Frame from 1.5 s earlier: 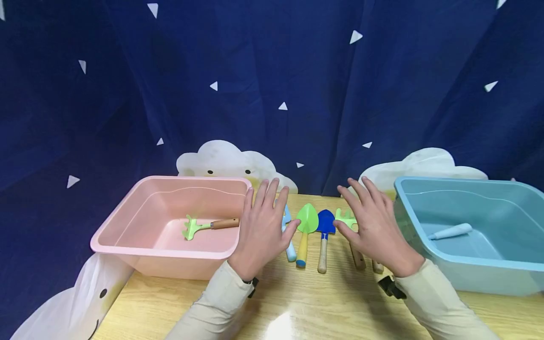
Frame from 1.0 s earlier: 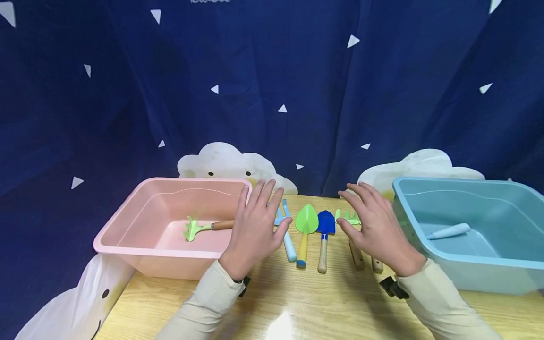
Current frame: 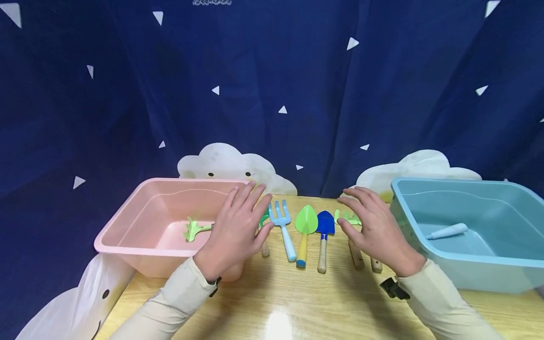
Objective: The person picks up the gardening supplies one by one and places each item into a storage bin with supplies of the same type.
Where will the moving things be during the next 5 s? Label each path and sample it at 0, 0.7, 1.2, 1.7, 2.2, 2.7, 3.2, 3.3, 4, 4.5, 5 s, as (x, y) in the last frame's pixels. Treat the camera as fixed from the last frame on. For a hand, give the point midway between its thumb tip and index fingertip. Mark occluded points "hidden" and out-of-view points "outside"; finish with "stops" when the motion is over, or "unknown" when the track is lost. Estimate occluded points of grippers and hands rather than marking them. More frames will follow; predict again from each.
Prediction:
left hand: (272, 210) (243, 215) (225, 212) (217, 213) (203, 217) (183, 220) (179, 227) (179, 229) (183, 243) (187, 251) (187, 251)
right hand: (341, 210) (336, 215) (325, 219) (313, 219) (303, 224) (294, 230) (285, 231) (284, 231) (280, 234) (278, 234) (273, 232)

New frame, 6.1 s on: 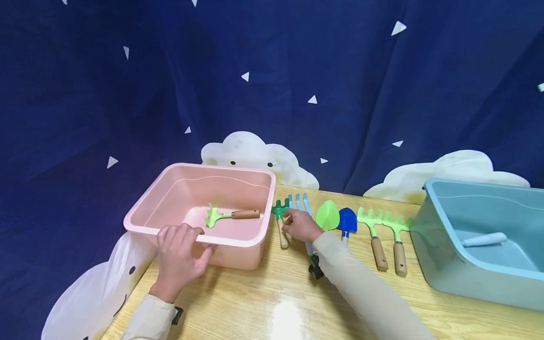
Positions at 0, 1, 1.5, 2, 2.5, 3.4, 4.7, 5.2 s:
dark green hand rake with wooden handle: (280, 223) (282, 223) (281, 224) (280, 224) (281, 221) (293, 219) (310, 222) (306, 214)
right hand: (285, 222) (284, 226) (283, 226) (282, 227) (283, 221) (298, 220) (315, 224) (315, 217)

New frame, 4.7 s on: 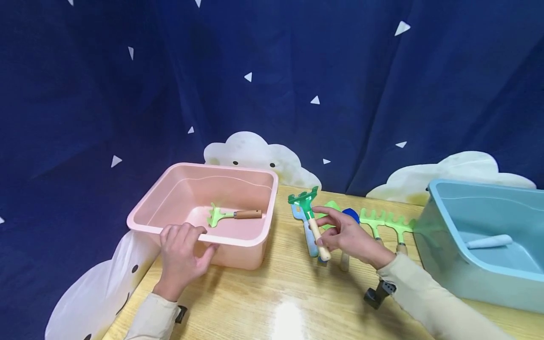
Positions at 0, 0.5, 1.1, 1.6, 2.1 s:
dark green hand rake with wooden handle: (312, 222) (308, 214) (298, 204) (275, 193) (254, 178)
right hand: (317, 225) (317, 218) (306, 208) (283, 196) (264, 182)

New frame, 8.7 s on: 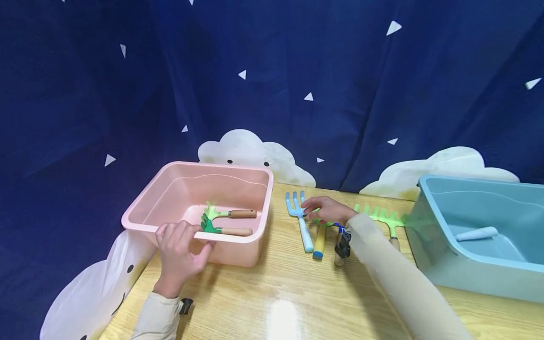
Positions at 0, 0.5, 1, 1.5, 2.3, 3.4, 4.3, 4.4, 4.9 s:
right hand: (307, 211) (306, 216) (303, 221) (301, 224) (302, 220) (303, 223) (308, 217) (308, 217) (314, 223)

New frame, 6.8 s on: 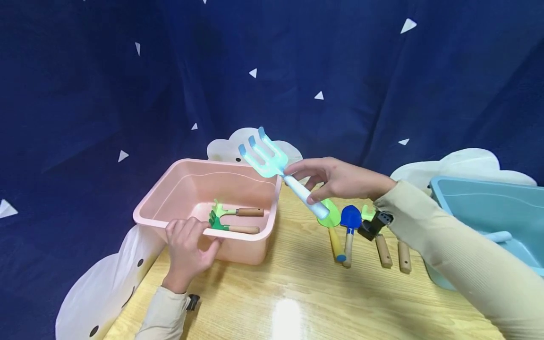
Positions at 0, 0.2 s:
light blue garden fork: (285, 176) (270, 175)
right hand: (298, 188) (285, 187)

